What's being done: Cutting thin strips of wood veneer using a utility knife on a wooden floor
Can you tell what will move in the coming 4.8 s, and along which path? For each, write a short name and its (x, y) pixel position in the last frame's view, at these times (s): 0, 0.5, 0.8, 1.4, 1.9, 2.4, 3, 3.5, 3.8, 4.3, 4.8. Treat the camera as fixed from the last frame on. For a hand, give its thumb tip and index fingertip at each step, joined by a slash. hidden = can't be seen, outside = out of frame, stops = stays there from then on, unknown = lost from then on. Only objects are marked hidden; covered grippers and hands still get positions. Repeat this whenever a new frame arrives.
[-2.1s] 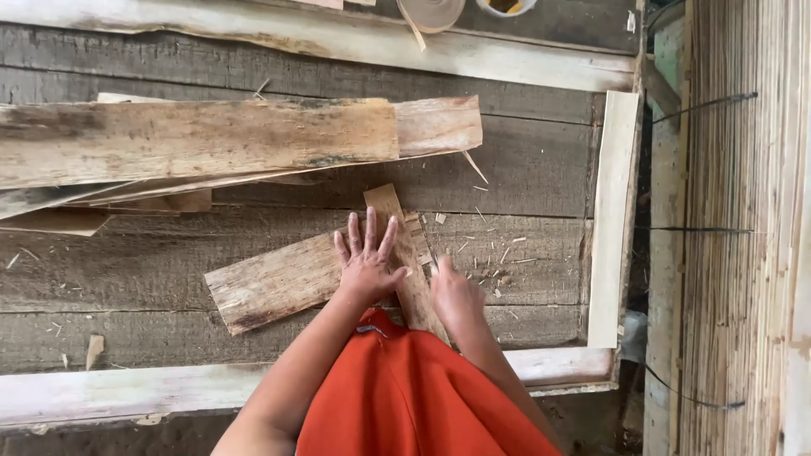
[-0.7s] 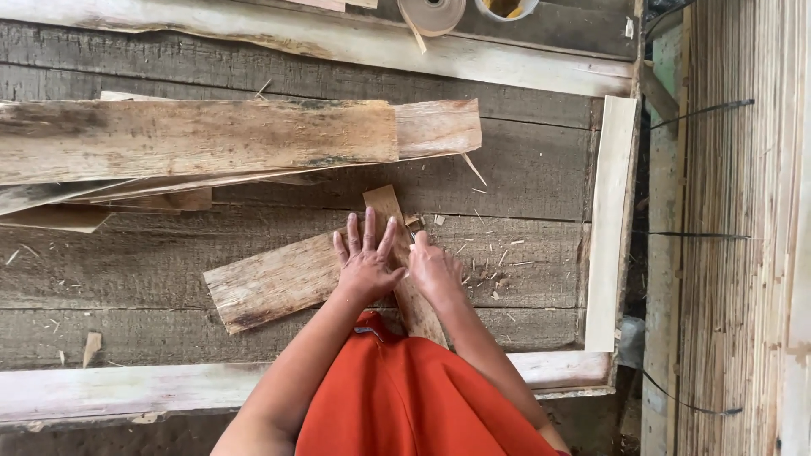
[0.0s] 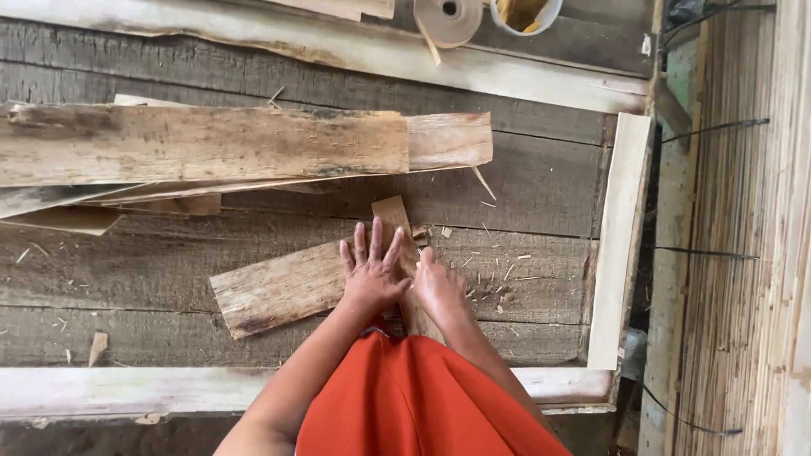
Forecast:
red utility knife: (421, 260) (423, 259) (425, 248) (419, 254) (421, 254) (432, 295) (419, 254) (415, 257) (415, 258) (422, 273) (429, 291)
left hand: (408, 283)/(398, 231) (409, 281)/(397, 230) (409, 280)/(398, 228) (407, 280)/(395, 226) (411, 280)/(397, 224) (412, 278)/(395, 221) (409, 277)/(398, 226) (413, 262)/(397, 222) (413, 262)/(396, 223) (411, 272)/(396, 220) (412, 273)/(397, 222)
right hand: (419, 267)/(425, 265) (422, 266)/(428, 264) (424, 255)/(428, 256) (417, 262)/(425, 261) (416, 261)/(425, 262) (408, 310)/(436, 299) (417, 261)/(422, 259) (417, 266)/(422, 263) (418, 268)/(423, 265) (431, 288)/(430, 279) (431, 315)/(432, 309)

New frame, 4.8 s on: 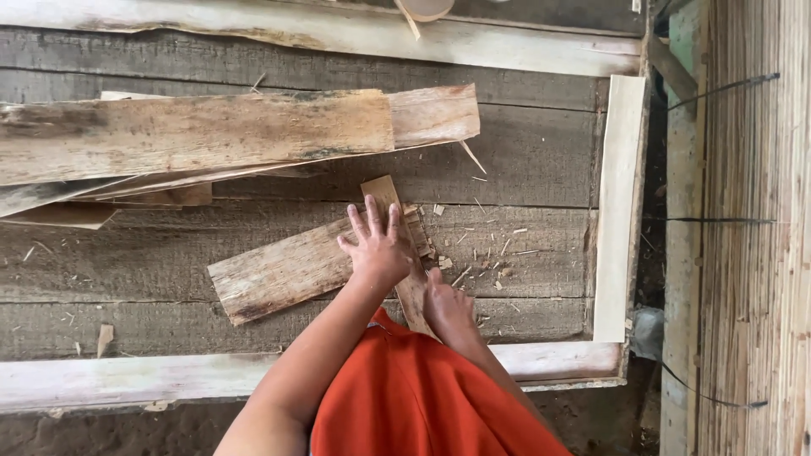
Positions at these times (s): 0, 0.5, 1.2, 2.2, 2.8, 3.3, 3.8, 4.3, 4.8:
red utility knife: (428, 277) (417, 245) (418, 247) (415, 236) (413, 239) (419, 249) (426, 258) (425, 230) (424, 219)
right hand: (431, 302)/(432, 296) (417, 250)/(423, 246) (418, 260)/(424, 255) (413, 241)/(419, 240) (417, 247)/(421, 246) (419, 263)/(429, 254) (434, 283)/(432, 277) (421, 239)/(430, 235) (417, 231)/(424, 231)

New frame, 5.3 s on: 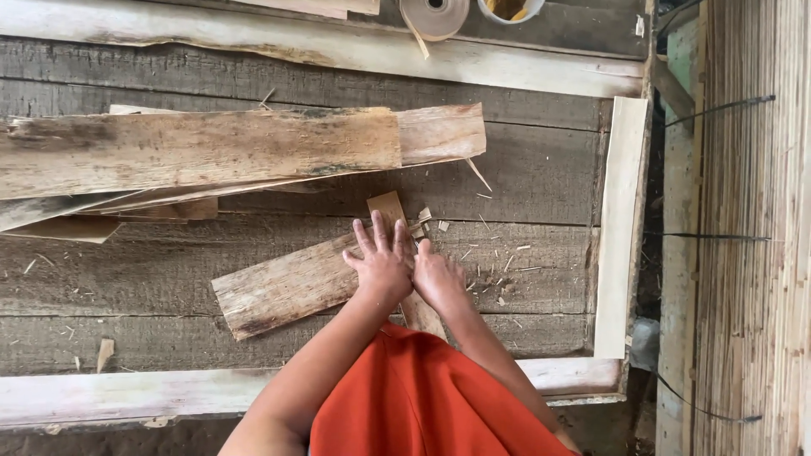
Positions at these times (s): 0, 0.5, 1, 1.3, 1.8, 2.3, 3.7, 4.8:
red utility knife: (418, 250) (424, 267) (439, 290) (473, 264) (487, 305) (496, 299) (496, 299) (489, 287)
short wide veneer piece: (314, 277) (318, 279) (314, 282) (319, 281) (319, 275) (325, 277) (350, 295) (300, 296)
narrow wooden guide strip: (413, 285) (414, 285) (416, 290) (421, 295) (456, 265) (460, 289) stops
left hand: (415, 259)/(399, 224) (413, 268)/(398, 224) (413, 277)/(397, 226) (417, 277)/(401, 225) (375, 260)/(357, 222) (365, 243)/(369, 241) (389, 279)/(388, 274) (385, 265)/(369, 227)
right hand: (417, 259)/(423, 255) (431, 280)/(432, 276) (439, 300)/(442, 298) (458, 275)/(471, 263) (441, 282)/(462, 250) (433, 254)/(449, 233) (441, 231)/(440, 245) (478, 252)/(489, 243)

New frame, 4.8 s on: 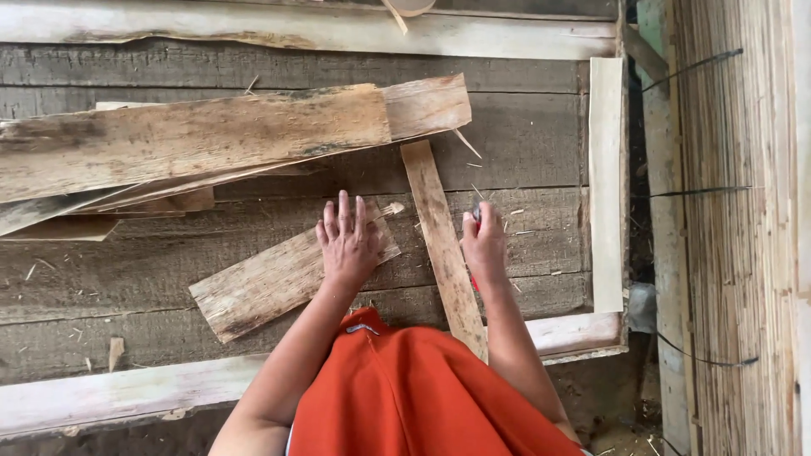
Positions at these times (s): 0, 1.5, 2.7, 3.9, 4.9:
red utility knife: (475, 241) (395, 242) (400, 281) stops
short wide veneer piece: (297, 271) (292, 280) (298, 265) (481, 223) (501, 141)
bunch of long veneer sheets: (228, 139) (228, 139) (228, 139) (228, 139) (237, 101)
left hand: (377, 237)/(359, 201) (379, 244)/(381, 218) (363, 228)/(356, 207) (422, 230)/(407, 199) (447, 141)/(458, 143)
right hand: (465, 216)/(474, 207) (394, 245)/(399, 235) (391, 246)/(397, 226) (490, 231)/(486, 223) (521, 142)/(515, 148)

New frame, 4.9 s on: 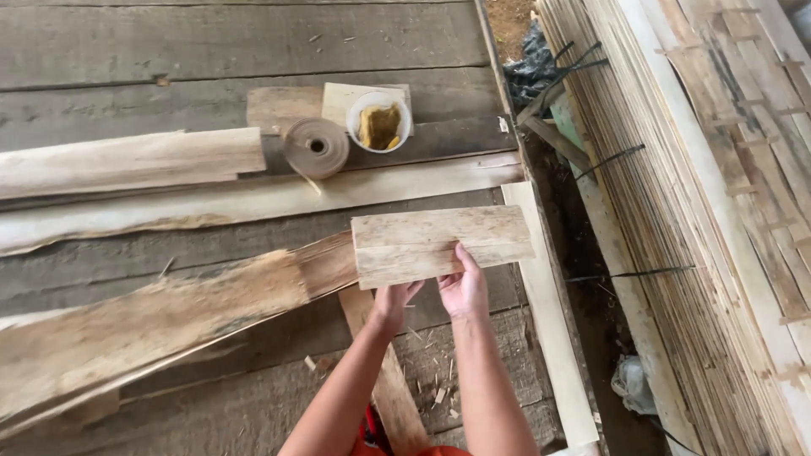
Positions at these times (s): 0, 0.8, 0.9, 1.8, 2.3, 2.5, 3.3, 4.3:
short wide veneer piece: (442, 244) (432, 212) (432, 208) (430, 198) (420, 212) (421, 209) (430, 204) (419, 217)
bunch of long veneer sheets: (146, 329) (181, 287) stops
left hand: (388, 263)/(404, 253) (351, 254)/(332, 229) (349, 250)/(330, 225) (343, 254)/(325, 227) (376, 250)/(365, 214) (429, 259)/(405, 219) (435, 256)/(408, 215) (436, 258)/(410, 219)
right hand: (461, 243)/(458, 247) (489, 235)/(499, 218) (491, 230)/(502, 210) (481, 220)/(505, 197) (479, 222)/(497, 200) (481, 224)/(497, 201) (485, 222)/(506, 201) (485, 227)/(506, 203)

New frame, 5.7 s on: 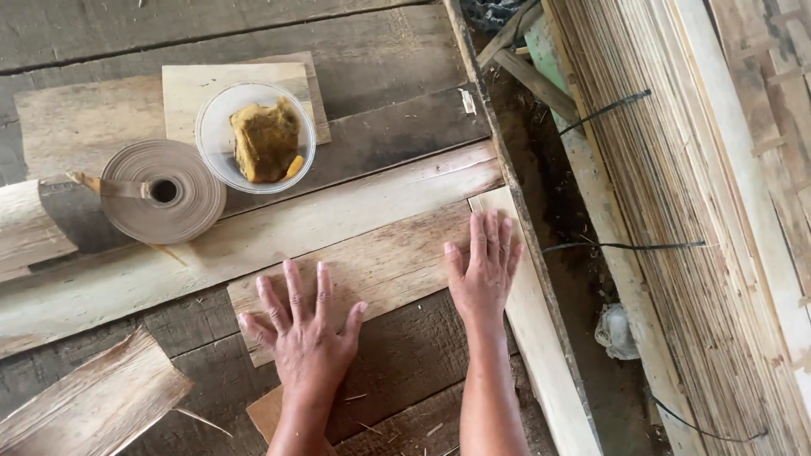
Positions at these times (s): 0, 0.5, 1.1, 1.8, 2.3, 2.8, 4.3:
red utility knife: hidden hidden hidden hidden (316, 424) outside outside
short wide veneer piece: (355, 275) (353, 279) (349, 299) (336, 304) stops
narrow wooden guide strip: (271, 415) (271, 415) (271, 415) outside outside stops
left hand: (364, 309)/(321, 265) (364, 309)/(322, 266) (357, 313)/(321, 274) (333, 441)/(299, 411) (345, 453)/(301, 427) outside outside
right hand: (447, 245)/(477, 212) (451, 242)/(476, 213) (485, 266)/(490, 243) outside/(359, 410) (347, 398)/(344, 384) (249, 414)/(229, 396) (304, 386)/(304, 348)

